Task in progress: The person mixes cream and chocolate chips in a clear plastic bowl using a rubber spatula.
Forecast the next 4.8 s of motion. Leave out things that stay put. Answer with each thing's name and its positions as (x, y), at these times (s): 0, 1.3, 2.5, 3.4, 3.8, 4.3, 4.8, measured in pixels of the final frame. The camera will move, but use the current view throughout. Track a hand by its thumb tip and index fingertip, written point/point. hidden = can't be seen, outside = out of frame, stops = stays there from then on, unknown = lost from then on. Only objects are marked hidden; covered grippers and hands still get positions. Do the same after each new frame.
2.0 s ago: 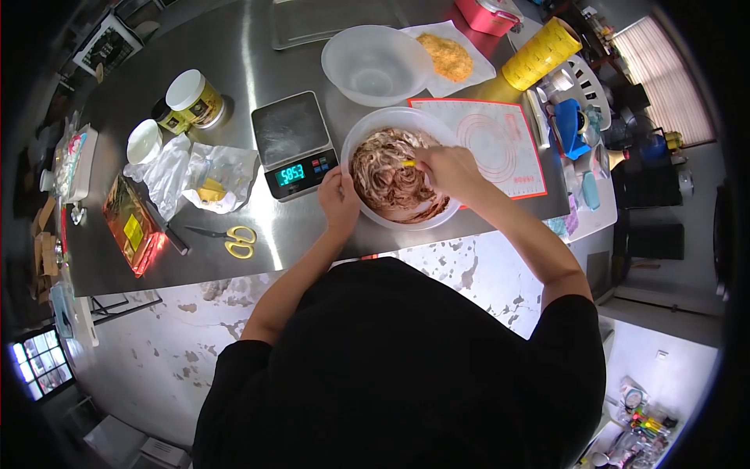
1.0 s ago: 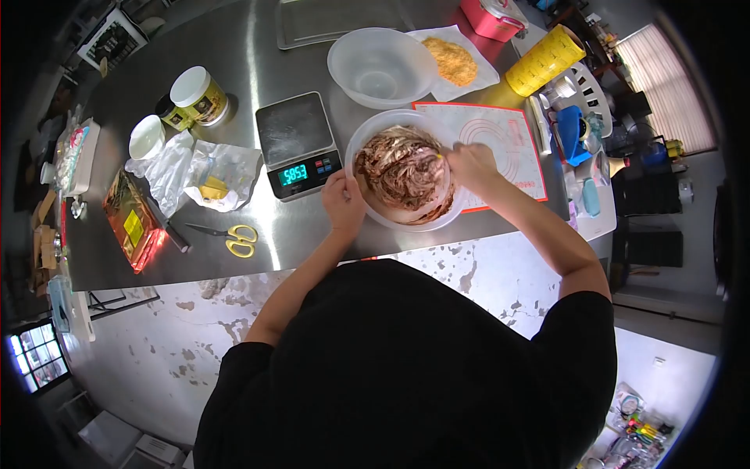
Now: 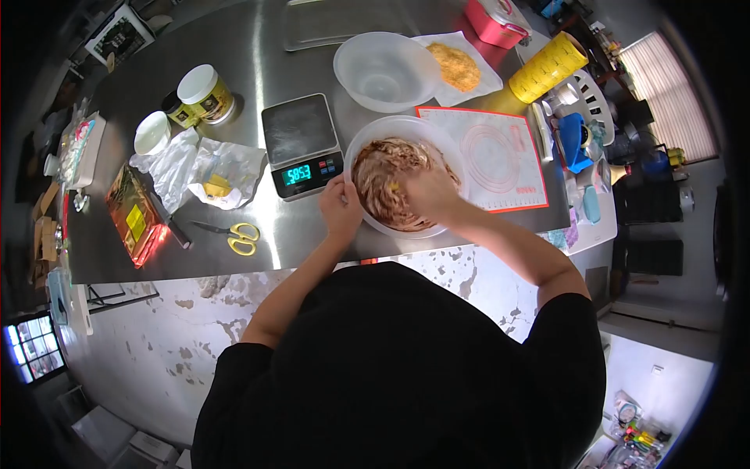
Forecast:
yellow-handled rubber spatula: (397, 186) (425, 190) (453, 188) (420, 161) (419, 155) (437, 146) (441, 144)
left hand: (349, 184)/(351, 184) (347, 188)/(350, 191) (355, 181)/(360, 183) (346, 144)/(349, 147) (360, 134)/(363, 145) (357, 146)/(353, 158) (356, 148)/(353, 160)
right hand: (417, 190)/(408, 185) (438, 191)/(435, 186) (468, 200)/(465, 195) (429, 167)/(430, 158) (428, 134)/(410, 151) (480, 124)/(454, 145) (472, 114)/(459, 140)

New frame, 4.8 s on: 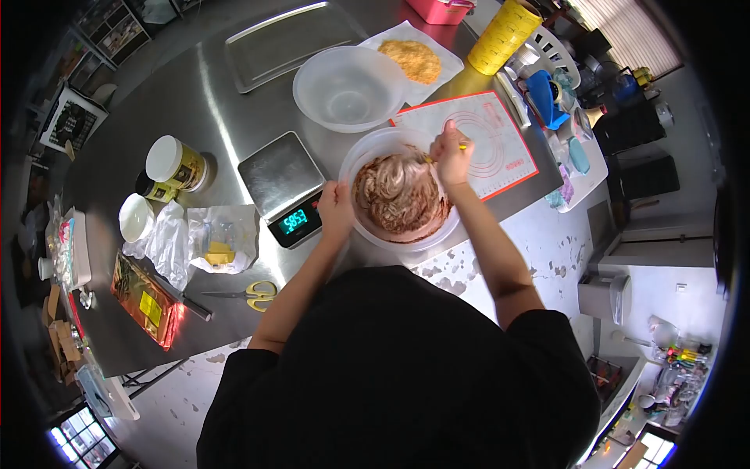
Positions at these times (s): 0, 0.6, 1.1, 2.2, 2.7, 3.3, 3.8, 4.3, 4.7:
yellow-handled rubber spatula: (429, 159) (413, 161) (416, 149) (395, 163) (403, 160) (397, 185) (403, 175) (412, 155) (425, 162)
right hand: (452, 121)/(445, 150) (432, 125)/(421, 149) (441, 115)/(432, 141) (415, 127)/(402, 152) (430, 125)/(421, 151) (402, 155)/(399, 178) (423, 139)/(415, 164) (436, 123)/(428, 148) (423, 123)/(429, 150)

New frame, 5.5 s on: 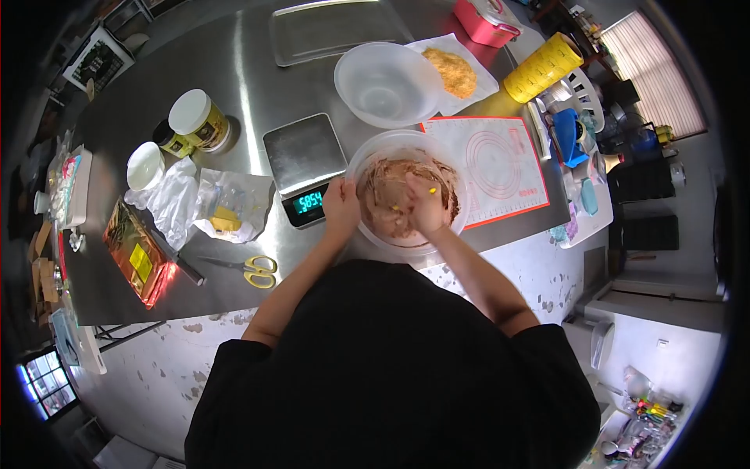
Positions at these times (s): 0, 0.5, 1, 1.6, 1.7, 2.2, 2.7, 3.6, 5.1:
clear plastic bowl of chocolate cream: (407, 192) (405, 191) (403, 189) (396, 190) stops
yellow-handled rubber spatula: (400, 206) (396, 207) (401, 201) (401, 209) (425, 194) (409, 208) (412, 207) (393, 202) (373, 175)
left hand: (350, 180)/(348, 191) (349, 179)/(347, 189) (348, 176)/(345, 189) (337, 181)/(336, 191) (336, 179)/(334, 190) (335, 177)/(329, 191) (335, 179)/(331, 191) (333, 177)/(332, 187) (336, 178)/(339, 187)
right hand: (412, 171)/(415, 195) (421, 170)/(421, 193) (417, 176)/(417, 191) (416, 168)/(420, 189) (431, 142)/(435, 164) (408, 168)/(422, 193) (413, 167)/(425, 187) (404, 169)/(412, 190) (360, 139)/(377, 161)

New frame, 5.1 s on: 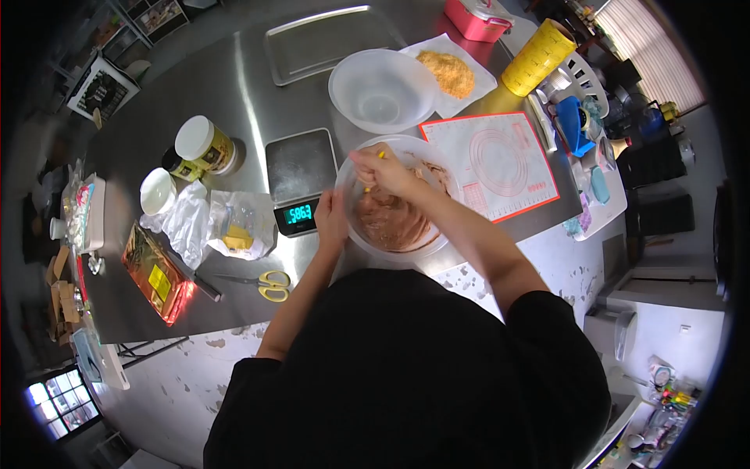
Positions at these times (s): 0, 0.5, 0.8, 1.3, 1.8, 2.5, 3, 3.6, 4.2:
yellow-handled rubber spatula: (369, 186) (443, 174) (422, 199) (418, 194) (437, 179) (419, 179) (404, 160) (404, 184) (407, 208)
left hand: (338, 191)/(343, 200) (338, 196)/(344, 198) (338, 198)/(345, 208) (345, 167)/(343, 172) (355, 204)/(355, 209) (350, 198)/(354, 201) (350, 197)/(351, 198) (344, 197)/(344, 196) (343, 195)/(347, 200)
right hand: (353, 153)/(373, 173) (459, 135)/(457, 158) (466, 174)/(454, 196) (424, 165)/(421, 189) (470, 156)/(454, 173) (438, 145)/(430, 168) (416, 124)/(413, 145) (414, 154)/(413, 174) (413, 165)/(426, 184)

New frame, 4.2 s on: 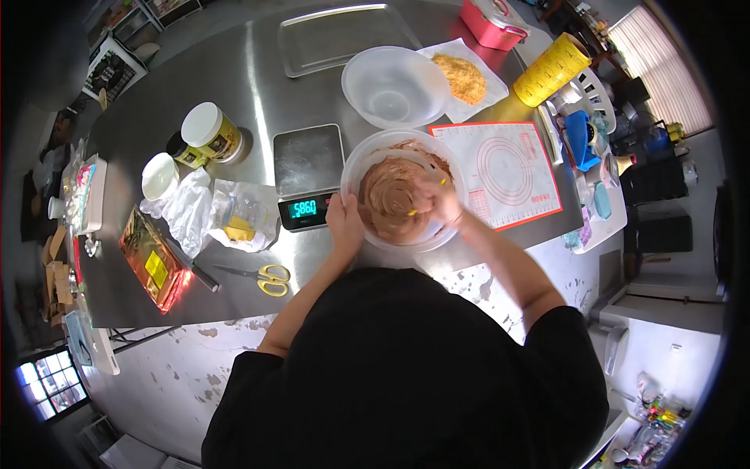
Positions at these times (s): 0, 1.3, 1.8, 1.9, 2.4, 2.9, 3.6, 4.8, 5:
yellow-handled rubber spatula: (415, 211) (455, 159) (409, 216) (437, 194) (459, 187) (405, 128) (417, 160) (438, 186) (421, 172)
right hand: (425, 168)/(435, 189) (484, 113)/(492, 146) (408, 188)/(424, 207) (441, 151)/(453, 173) (506, 160)/(482, 173) (426, 80)/(418, 104) (415, 151)/(427, 165) (454, 163)/(462, 181) (422, 149)/(425, 170)

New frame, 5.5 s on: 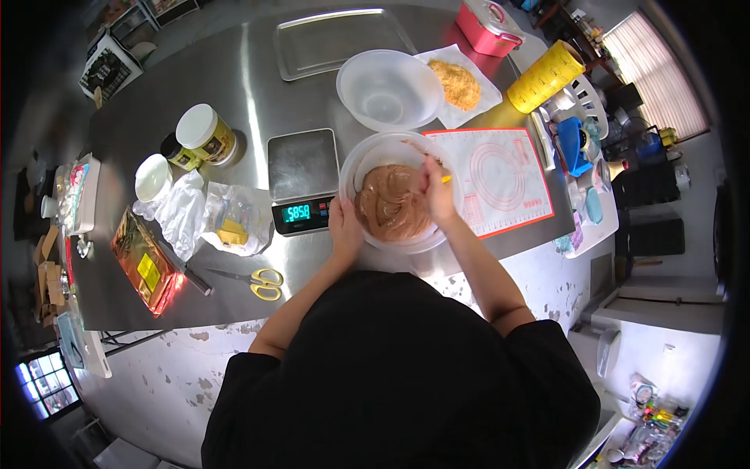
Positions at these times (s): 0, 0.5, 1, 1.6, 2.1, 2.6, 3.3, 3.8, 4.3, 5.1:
yellow-handled rubber spatula: (423, 190) (397, 136) (374, 191) (364, 198) (359, 167) (397, 149) (413, 153) (384, 198) (416, 205) (435, 155)
left hand: (346, 201)/(351, 198) (345, 182)/(351, 185) (342, 167)/(347, 177) (344, 169)/(347, 176) (342, 167)/(350, 173) (345, 166)/(350, 173) (353, 169)/(351, 182) (345, 171)/(348, 183) (348, 173)/(348, 186) (352, 184)/(352, 191)
right hand: (434, 154)/(429, 181) (403, 83)/(395, 110) (366, 180)/(384, 198) (358, 174)/(372, 193) (350, 129)/(353, 154) (397, 126)/(401, 148) (424, 116)/(419, 132) (377, 195)/(388, 203) (407, 189)/(416, 193) (438, 127)/(435, 138)

